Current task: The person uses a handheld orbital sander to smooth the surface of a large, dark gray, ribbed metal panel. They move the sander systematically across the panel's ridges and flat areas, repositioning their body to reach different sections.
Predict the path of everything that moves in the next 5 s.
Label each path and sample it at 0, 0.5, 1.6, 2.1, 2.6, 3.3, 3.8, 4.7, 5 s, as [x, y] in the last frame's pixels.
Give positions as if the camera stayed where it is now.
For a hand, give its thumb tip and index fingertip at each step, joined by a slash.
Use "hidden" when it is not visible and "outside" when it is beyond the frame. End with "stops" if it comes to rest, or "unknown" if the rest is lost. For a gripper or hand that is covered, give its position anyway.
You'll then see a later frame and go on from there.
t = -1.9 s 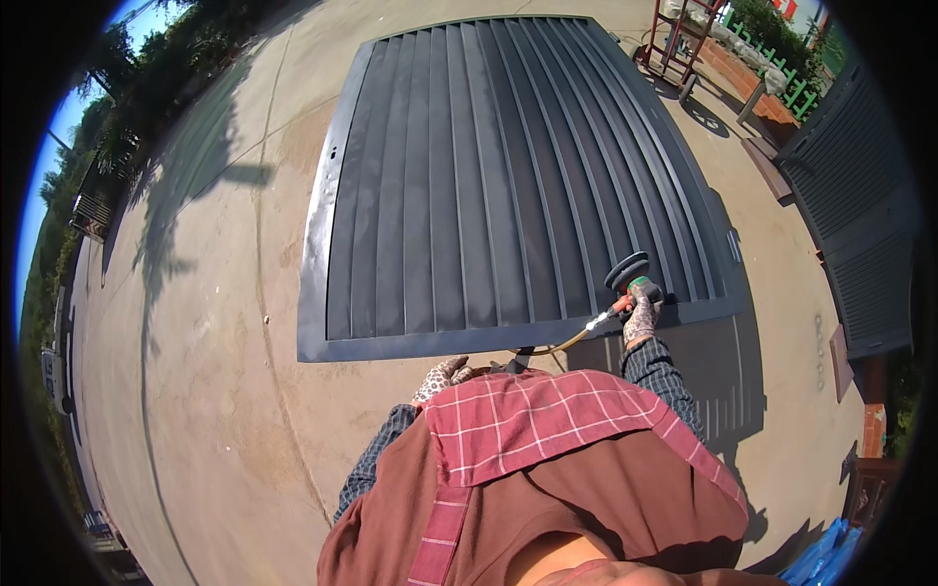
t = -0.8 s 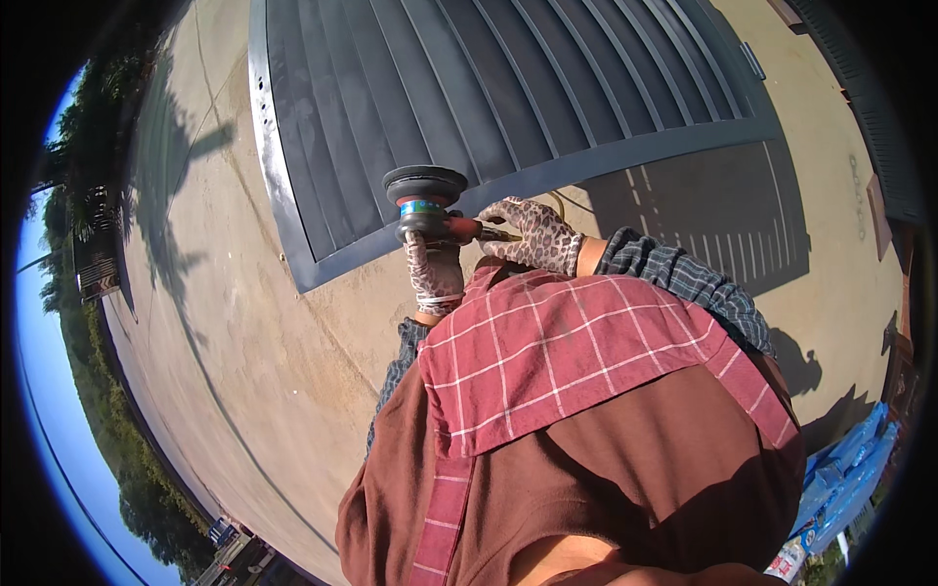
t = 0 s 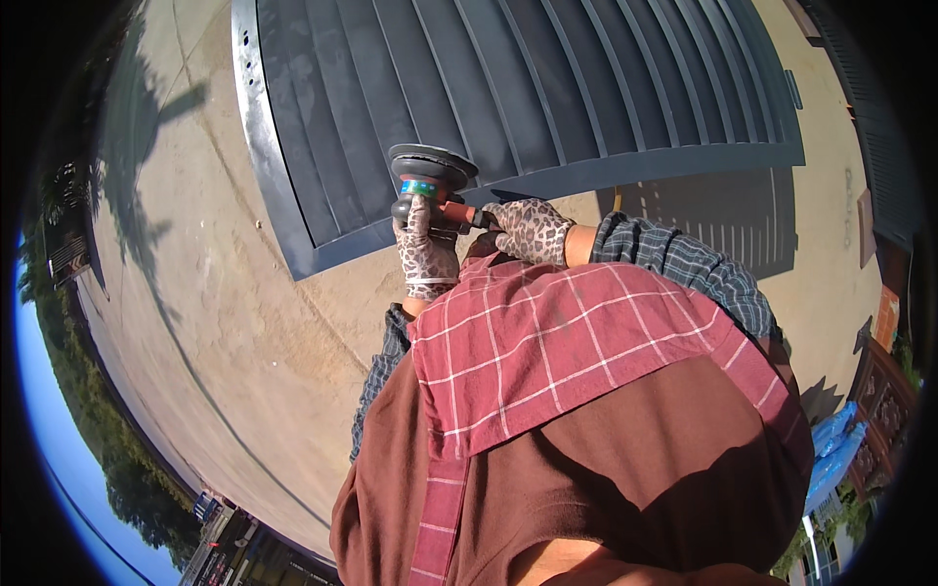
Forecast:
pneumatic orbital sander with yellow hose: [427, 186] [267, 206] [343, 199] [331, 227] [338, 224] [346, 204] [386, 194] [471, 171] [469, 173]
left hand: [414, 202]/[411, 189] [232, 240]/[248, 193] [345, 218]/[314, 205] [332, 241]/[311, 241] [342, 235]/[317, 237] [332, 227]/[320, 194] [379, 220]/[351, 180] [475, 233]/[421, 151] [477, 221]/[417, 161]
right hand: [497, 242]/[484, 217] [581, 165]/[590, 141] unknown

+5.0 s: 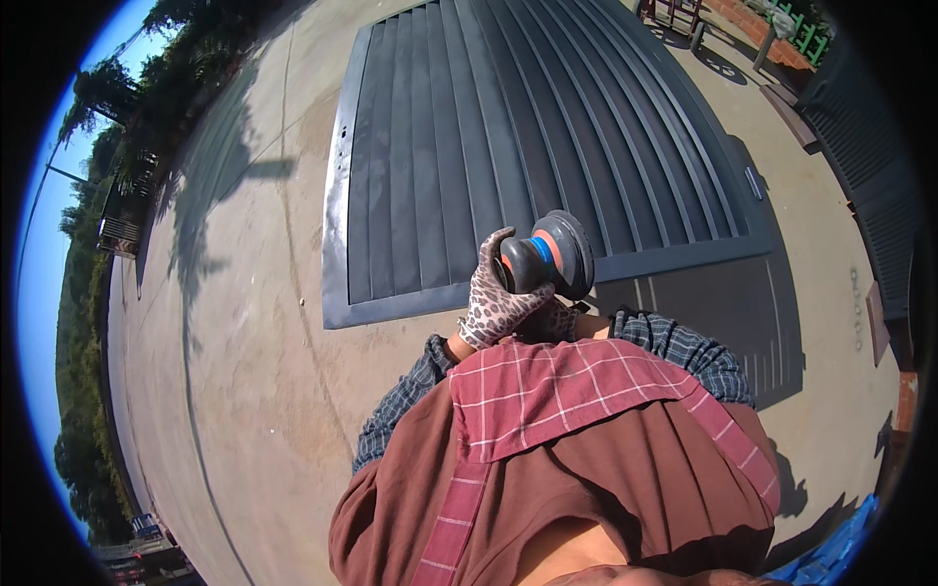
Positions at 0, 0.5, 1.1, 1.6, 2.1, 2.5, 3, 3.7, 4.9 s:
pneumatic orbital sander with yellow hose: [545, 256] [547, 258] [408, 259] [352, 233] [366, 251] [399, 248] [453, 250] [513, 266] [518, 272]
left hand: [551, 290]/[508, 227] [553, 292]/[510, 231] [418, 280]/[372, 249] [360, 245]/[317, 226] [373, 243]/[345, 243] [403, 246]/[373, 237] [460, 254]/[429, 230] [519, 282]/[499, 239] [522, 288]/[503, 242]
right hand: [513, 326]/[500, 300] [528, 330]/[518, 312] [593, 286]/[598, 269] [632, 275]/[656, 247] unknown

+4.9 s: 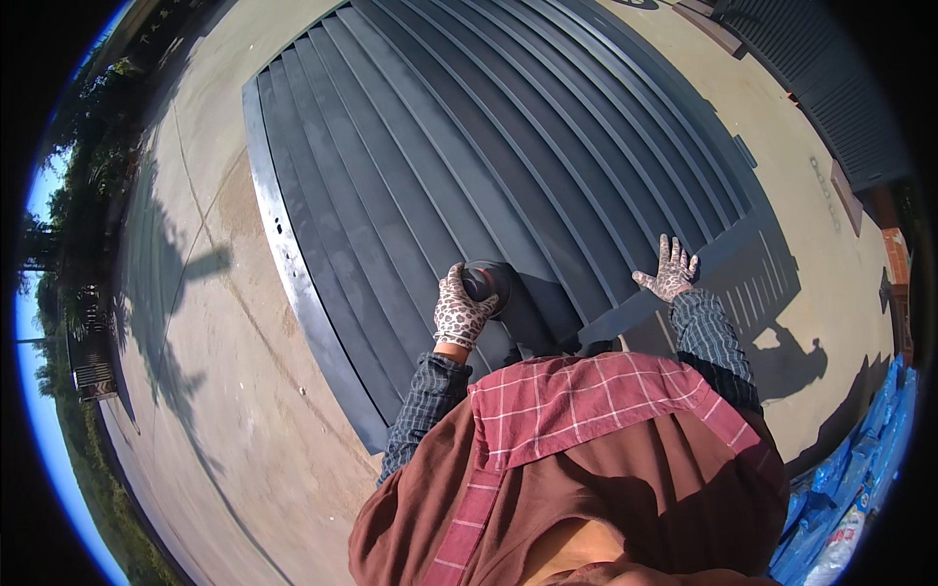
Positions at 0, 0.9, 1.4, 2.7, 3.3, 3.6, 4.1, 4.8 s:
pneumatic orbital sander with yellow hose: [484, 286] [449, 294] [445, 291] [432, 248] [459, 227] [454, 221] [452, 223] [473, 227]
left hand: [494, 299]/[460, 263] [456, 303]/[421, 277] [453, 300]/[417, 273] [443, 262]/[406, 226] [463, 241]/[457, 198] [460, 226]/[456, 192] [450, 226]/[450, 196] [477, 238]/[469, 198]
right hand: [634, 277]/[664, 236] [583, 259]/[600, 221] [608, 240]/[629, 207] [635, 238]/[656, 220] [629, 241]/[651, 222] stops

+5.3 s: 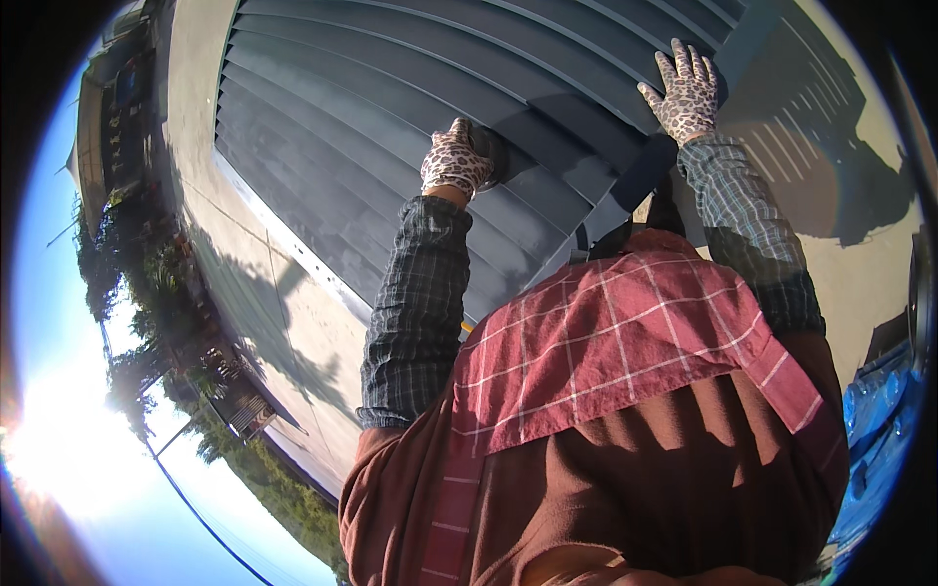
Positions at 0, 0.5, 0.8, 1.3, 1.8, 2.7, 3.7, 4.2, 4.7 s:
pneumatic orbital sander with yellow hose: [481, 152] [503, 169] [513, 176] [529, 186] [549, 198] [525, 192] [505, 181] [537, 201] [464, 157]
left hand: [486, 166]/[465, 124] [509, 184]/[491, 140] [519, 193]/[504, 150] [534, 209]/[522, 161] [549, 224]/[539, 174] [528, 215]/[517, 166] [508, 197]/[492, 152] [541, 223]/[528, 180] [468, 172]/[447, 132]

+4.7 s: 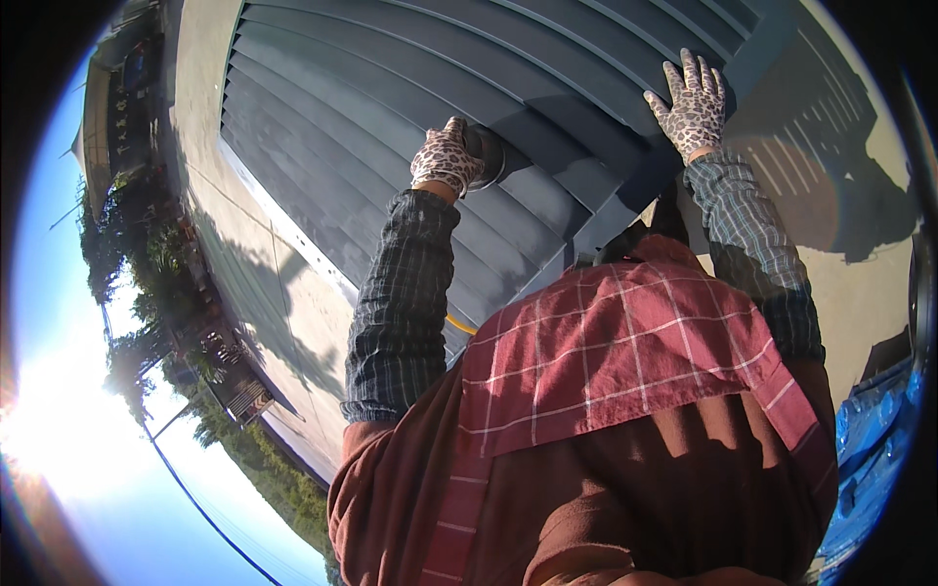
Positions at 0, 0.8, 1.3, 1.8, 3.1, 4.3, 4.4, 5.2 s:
pneumatic orbital sander with yellow hose: [476, 152] [436, 129] [468, 163] [516, 217] [423, 133] [485, 172] [485, 175] [450, 150]
left hand: [480, 168]/[461, 126] [442, 130]/[415, 109] [479, 157]/[447, 147] [527, 227]/[496, 199] [424, 127]/[392, 117] [494, 183]/[464, 160] [497, 188]/[468, 164] [458, 157]/[429, 140]
right hand: [652, 92]/[671, 61] [652, 98]/[670, 65] [627, 113]/[637, 74] [621, 102]/[620, 65] [686, 132]/[677, 100] [657, 111]/[654, 83] unknown

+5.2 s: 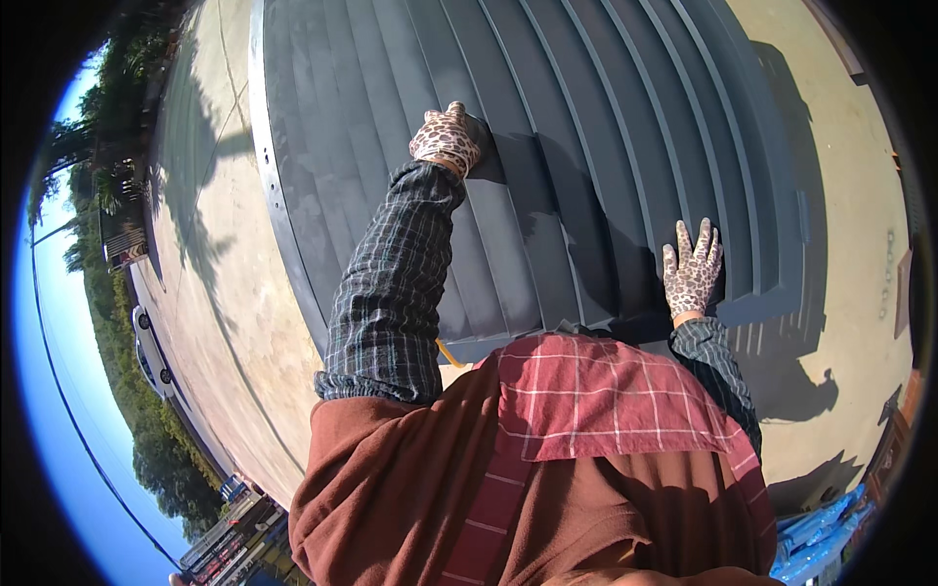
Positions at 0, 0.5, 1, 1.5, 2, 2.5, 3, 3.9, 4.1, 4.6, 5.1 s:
pneumatic orbital sander with yellow hose: [469, 136] [457, 101] [456, 106] [476, 171] [482, 205] [468, 176] [458, 144] [468, 173] [430, 209] [495, 222] [548, 312]
left hand: [473, 148]/[456, 114] [457, 98]/[438, 69] [460, 109]/[445, 78] [476, 183]/[467, 146] [480, 223]/[472, 182] [471, 193]/[460, 152] [463, 147]/[446, 118] [466, 191]/[447, 151] [443, 220]/[402, 193] [512, 247]/[449, 215] [526, 375]/[523, 329]
right hand: [668, 247]/[681, 223] [678, 269]/[690, 242] [677, 261]/[688, 235] [663, 231]/[676, 209] [659, 231]/[673, 209] [660, 243]/[675, 220] [660, 251]/[675, 226] [660, 233]/[675, 211] [657, 220]/[674, 197] [529, 308]/[516, 262] [523, 344]/[532, 320]

